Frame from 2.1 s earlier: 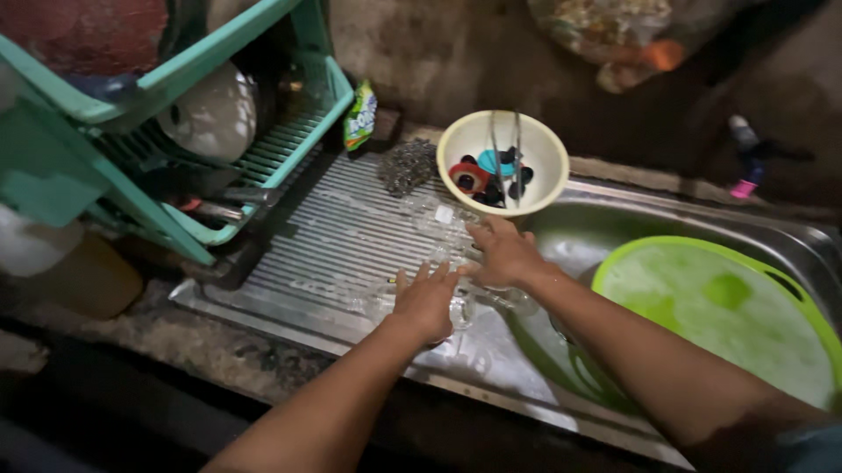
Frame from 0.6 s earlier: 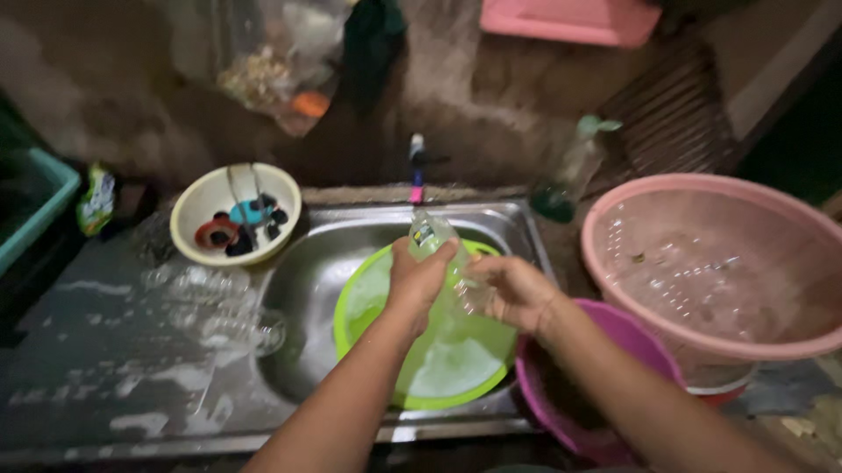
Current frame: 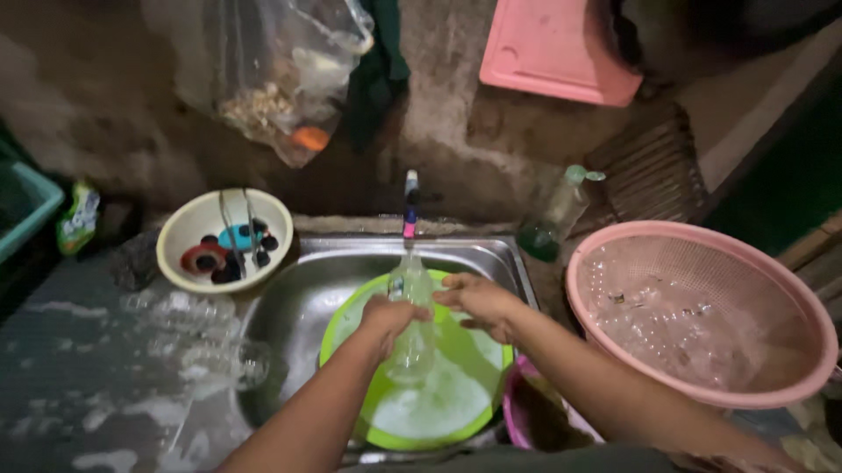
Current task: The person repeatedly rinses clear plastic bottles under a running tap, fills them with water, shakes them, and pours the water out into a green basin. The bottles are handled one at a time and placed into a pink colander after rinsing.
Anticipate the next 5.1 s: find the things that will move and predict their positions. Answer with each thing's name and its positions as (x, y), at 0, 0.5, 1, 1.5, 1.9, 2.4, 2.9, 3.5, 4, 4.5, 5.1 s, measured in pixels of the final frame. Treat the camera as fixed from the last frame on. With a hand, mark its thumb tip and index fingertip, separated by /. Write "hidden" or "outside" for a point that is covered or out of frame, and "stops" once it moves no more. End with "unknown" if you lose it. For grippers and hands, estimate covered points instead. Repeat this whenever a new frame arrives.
clear plastic bottle with label: (410, 319) (413, 303) (423, 289) (429, 285) (397, 254) (417, 276) (420, 283) (427, 294) (423, 288) (422, 285) (422, 293)
black tap handle: (425, 198) (440, 202) (440, 207) stops
left hand: (428, 315)/(409, 307) (428, 312)/(413, 302) (438, 295)/(415, 283) (441, 281)/(434, 274) (399, 243)/(408, 254) (419, 256)/(418, 265) (435, 289)/(410, 285) (440, 308)/(421, 290) (434, 302)/(414, 285) (432, 299)/(410, 278) (433, 296)/(409, 275)
right hand: (437, 297)/(443, 285) (446, 216)/(453, 191) (451, 221)/(452, 202) (448, 226)/(453, 204) (425, 264)/(443, 254) (440, 270)/(446, 259) (432, 246)/(431, 246) (429, 265)/(429, 263) (431, 259)/(434, 252) (455, 215)/(460, 212) (458, 214)/(459, 214)

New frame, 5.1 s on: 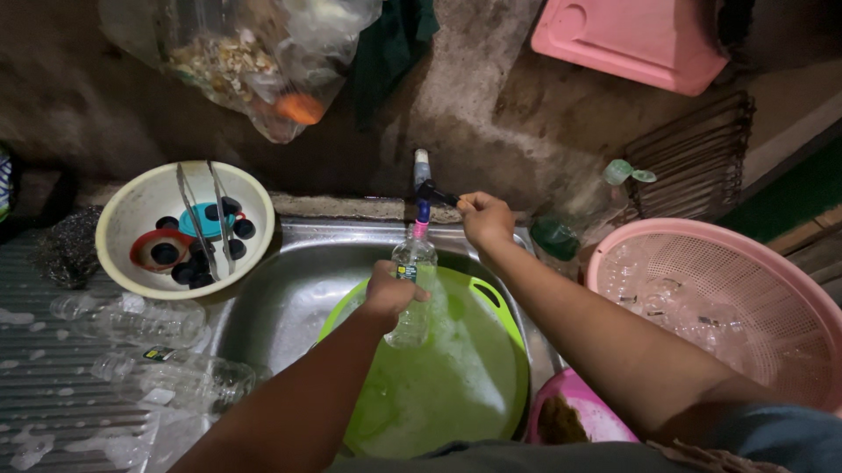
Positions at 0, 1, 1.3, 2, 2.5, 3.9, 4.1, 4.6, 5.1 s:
clear plastic bottle with label: (412, 292) (410, 294) (407, 257) (426, 220) (403, 254) (403, 229) (411, 243) (375, 212) (403, 216)
left hand: (425, 297)/(397, 268) (426, 305)/(402, 258) (352, 256)/(384, 259) (414, 171)/(380, 133) (334, 263)/(384, 256) (298, 241)/(359, 235) (344, 256)/(389, 253) (349, 196)/(304, 134) (314, 194)/(289, 157)
right hand: (460, 202)/(461, 202) (414, 241)/(417, 208) (451, 191)/(460, 159) (452, 267)/(437, 261) (456, 200)/(472, 145) (479, 168)/(487, 128) (466, 179)/(468, 136) (467, 223)/(444, 220) (488, 185)/(479, 178)

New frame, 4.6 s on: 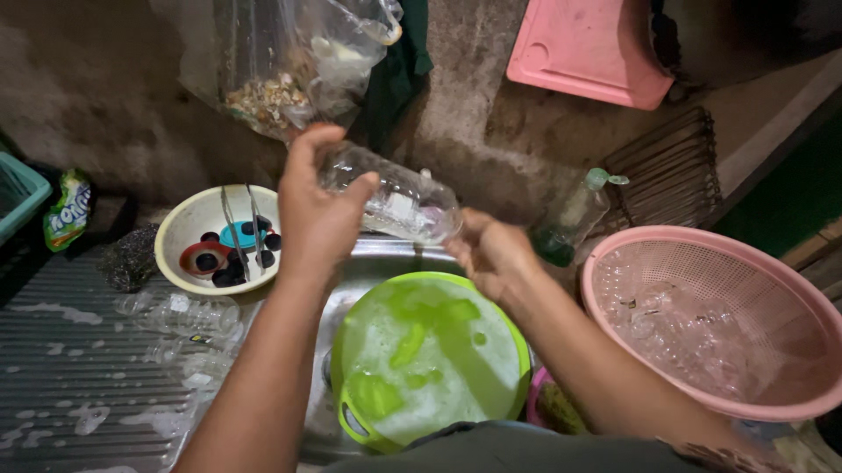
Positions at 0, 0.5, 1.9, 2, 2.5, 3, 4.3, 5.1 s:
clear plastic bottle with label: (392, 200) (414, 202) (415, 230) (415, 230) (403, 241) (388, 209) (388, 211) (403, 229)
left hand: (373, 177)/(341, 132) (349, 171)/(327, 154) (388, 199)/(344, 176) (351, 206)/(356, 212) (352, 257)/(388, 259) (372, 193)/(339, 152) (329, 204)/(318, 194) (331, 194)/(346, 204)
right hand: (468, 215)/(449, 213) (483, 181)/(476, 176) (470, 227)/(462, 222) (487, 203)/(478, 196) (446, 176)/(443, 147) (462, 219)/(444, 218) (468, 178)/(457, 186) (476, 194)/(467, 189)

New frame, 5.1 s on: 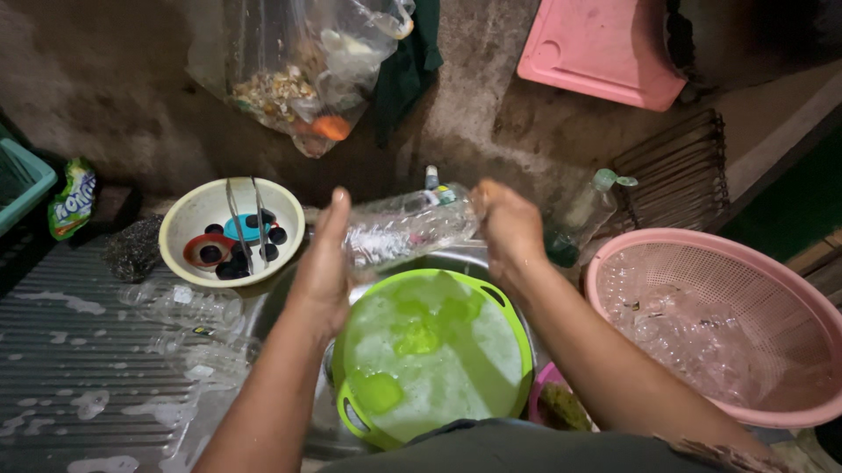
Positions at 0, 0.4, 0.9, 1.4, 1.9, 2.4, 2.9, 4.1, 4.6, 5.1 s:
clear plastic bottle with label: (410, 229) (410, 242) (396, 210) (412, 220) (407, 250) (389, 219) (415, 222) (406, 217) (416, 227) (394, 209)
left hand: (339, 193)/(353, 202) (360, 259)/(397, 264) (366, 210)/(337, 155) (369, 185)/(344, 172) (365, 263)/(394, 264) (366, 204)/(329, 173) (377, 194)/(351, 172) (399, 218)/(387, 148) (348, 232)/(392, 244) (332, 207)/(333, 201)
right hand: (484, 193)/(475, 189) (448, 170)/(445, 145) (473, 214)/(458, 210) (476, 216)/(463, 213) (437, 176)/(429, 150) (471, 208)/(451, 211) (479, 207)/(468, 204) (448, 242)/(428, 234) (481, 155)/(471, 140) (476, 160)/(476, 148)

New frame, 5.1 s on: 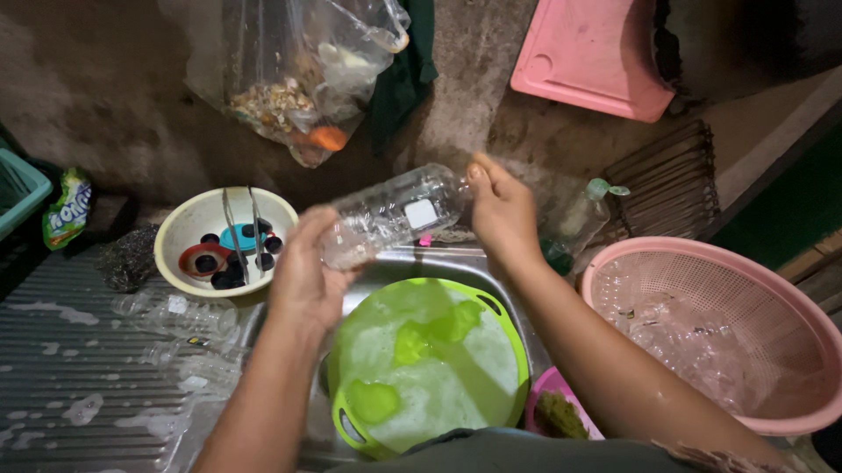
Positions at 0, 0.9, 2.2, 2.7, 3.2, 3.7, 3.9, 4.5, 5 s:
clear plastic bottle with label: (392, 215) (412, 234) (410, 294) (398, 264) (418, 263) (430, 281) (429, 284) stops
left hand: (331, 214)/(332, 208) (340, 227)/(364, 238) (391, 257)/(428, 283) (413, 253)/(416, 259) (438, 259)/(421, 258) (447, 307)/(418, 282) (444, 318)/(412, 286) (443, 315)/(413, 275) (441, 313)/(414, 277)
right hand: (473, 168)/(472, 156) (484, 173)/(475, 163) (441, 258)/(438, 261) (454, 209)/(458, 195) (458, 207)/(459, 204) (432, 253)/(436, 256) (432, 260)/(427, 258) (452, 241)/(449, 240) (462, 216)/(465, 217)

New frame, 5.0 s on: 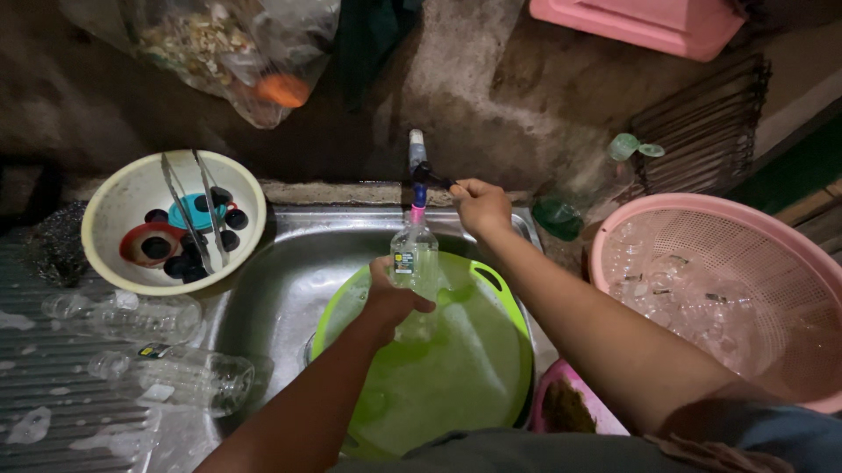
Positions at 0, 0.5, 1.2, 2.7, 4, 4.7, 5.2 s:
clear plastic bottle with label: (414, 276) (414, 280) (404, 297) (402, 220) (400, 226) (384, 243) (424, 263)
left hand: (429, 307)/(397, 262) (429, 306)/(396, 261) (415, 336)/(391, 272) (305, 185)/(329, 198) (340, 202)/(303, 159) (297, 240)/(330, 238) (434, 303)/(410, 212)
right hand: (453, 188)/(456, 188) (451, 189)/(452, 191) (430, 202)/(434, 196) (490, 195)/(477, 194) (474, 203)/(459, 205) (468, 183)/(472, 160) (456, 266)/(437, 256)

